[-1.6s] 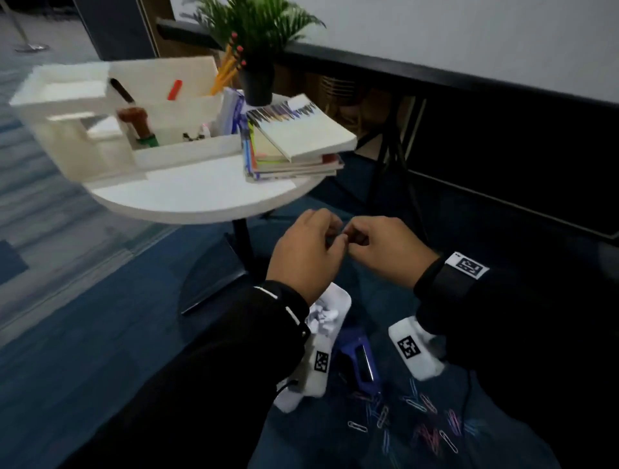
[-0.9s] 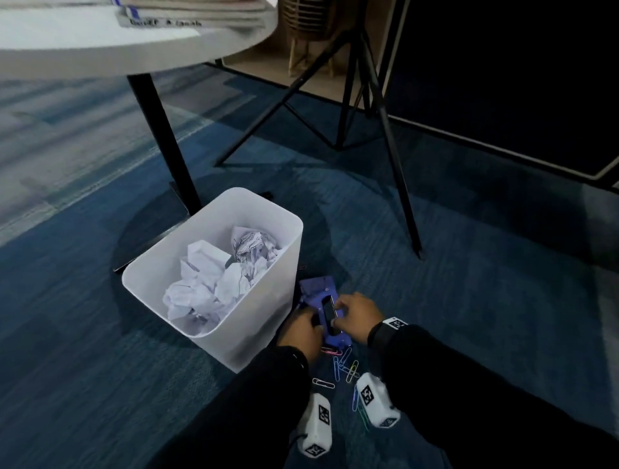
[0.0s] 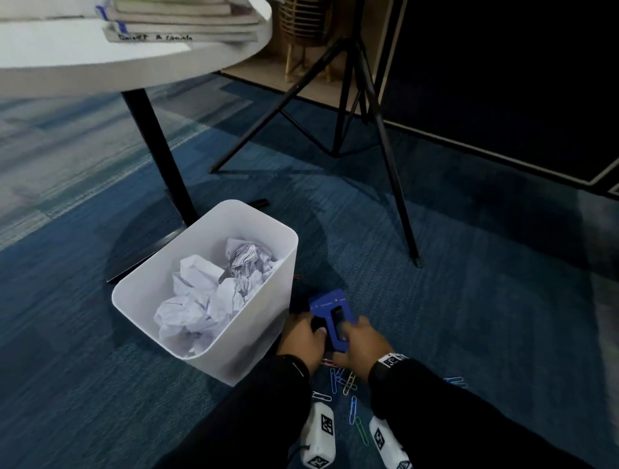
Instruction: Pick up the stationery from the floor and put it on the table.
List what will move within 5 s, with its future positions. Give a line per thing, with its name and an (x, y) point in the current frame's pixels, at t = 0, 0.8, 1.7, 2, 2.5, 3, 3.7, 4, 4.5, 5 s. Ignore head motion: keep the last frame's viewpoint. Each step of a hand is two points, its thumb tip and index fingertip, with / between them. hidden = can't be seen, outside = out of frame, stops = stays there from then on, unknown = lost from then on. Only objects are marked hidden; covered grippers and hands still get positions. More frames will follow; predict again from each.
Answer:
blue staple gun: (332, 315) (343, 278) outside outside outside outside outside outside hidden hidden
left hand: (320, 328)/(316, 320) (364, 305)/(303, 282) outside outside outside outside outside (307, 100)/(315, 83) (387, 368)/(381, 332) (352, 426)/(350, 360)
right hand: (330, 357)/(343, 341) (342, 368)/(370, 352) unknown

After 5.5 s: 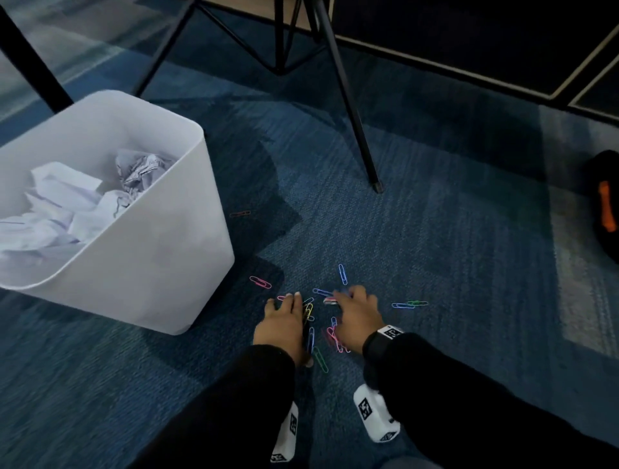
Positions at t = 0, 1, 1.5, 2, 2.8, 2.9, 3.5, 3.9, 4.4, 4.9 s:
bunch of colored paper clips: (327, 324) (320, 330) (320, 330) (320, 330) (292, 329) (293, 331) (293, 338) (320, 324) (319, 287) (266, 135)
left hand: (312, 364)/(294, 291) (306, 354)/(280, 283) (302, 352)/(282, 283) (282, 350)/(276, 283) (255, 325)/(255, 299) (256, 325)/(254, 298) (255, 325)/(253, 297) (265, 340)/(262, 301) (295, 315)/(284, 294) (233, 60)/(212, 65)
right hand: (335, 324)/(334, 294) (384, 316)/(391, 293) (397, 311)/(414, 292) (352, 332)/(356, 301) (306, 368)/(284, 301) (309, 363)/(284, 312) (309, 340)/(302, 332) (323, 311)/(324, 314) (313, 281)/(321, 288) (214, 2)/outside

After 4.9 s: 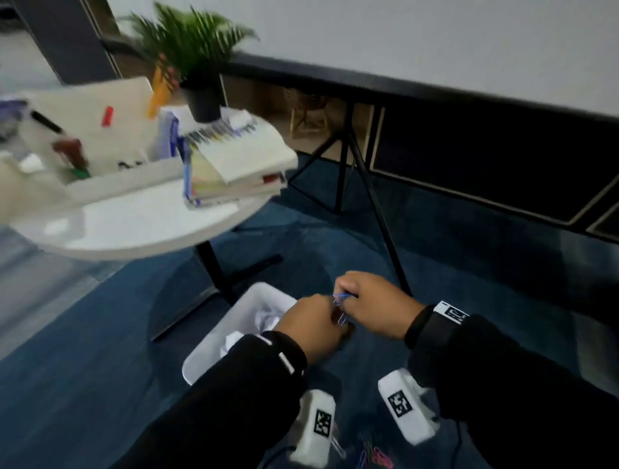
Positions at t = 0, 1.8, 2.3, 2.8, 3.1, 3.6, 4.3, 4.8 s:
bunch of colored paper clips: (341, 305) hidden (179, 171) (372, 462) (372, 462) (372, 462) (358, 450) (342, 450)

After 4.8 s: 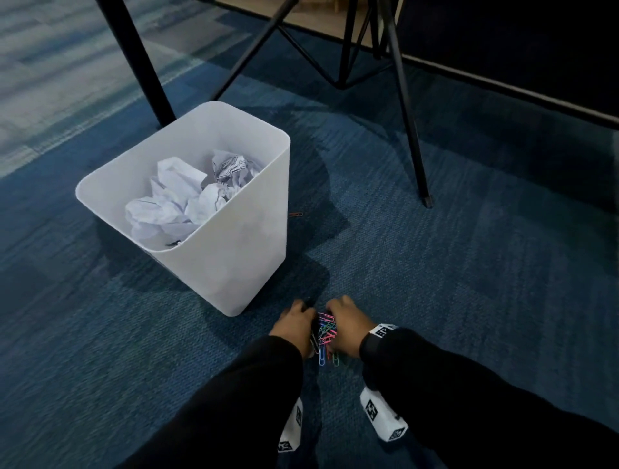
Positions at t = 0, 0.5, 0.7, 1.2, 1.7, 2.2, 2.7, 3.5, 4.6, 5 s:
bunch of colored paper clips: (325, 335) (321, 336) (318, 342) (319, 343) (319, 344) (334, 341) (346, 343) (357, 360) (351, 340) (340, 344)
left hand: (313, 350)/(315, 317) (314, 348)/(318, 313) (312, 345)/(317, 322) (309, 336)/(308, 334) (312, 342)/(307, 336) (314, 337)/(311, 336) (330, 346)/(339, 317) (350, 373)/(347, 372) (360, 407)/(348, 396) (321, 343)/(317, 343)
right hand: (330, 348)/(329, 314) (323, 369)/(323, 308) (322, 365)/(314, 314) (322, 350)/(320, 335) (326, 342)/(325, 331) (345, 333)/(346, 332) (359, 347)/(361, 332) (360, 342)/(357, 330) (366, 341)/(358, 333) (365, 345)/(356, 334)

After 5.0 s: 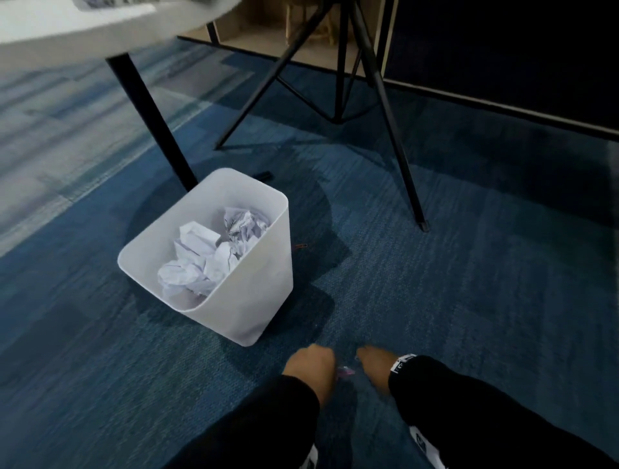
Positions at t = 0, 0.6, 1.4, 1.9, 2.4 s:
bunch of colored paper clips: (346, 370) (267, 109) outside outside outside
left hand: (327, 373)/(324, 371) (252, 93)/(257, 96) outside outside outside
right hand: (369, 371)/(361, 360) (275, 118)/(273, 109) outside outside outside

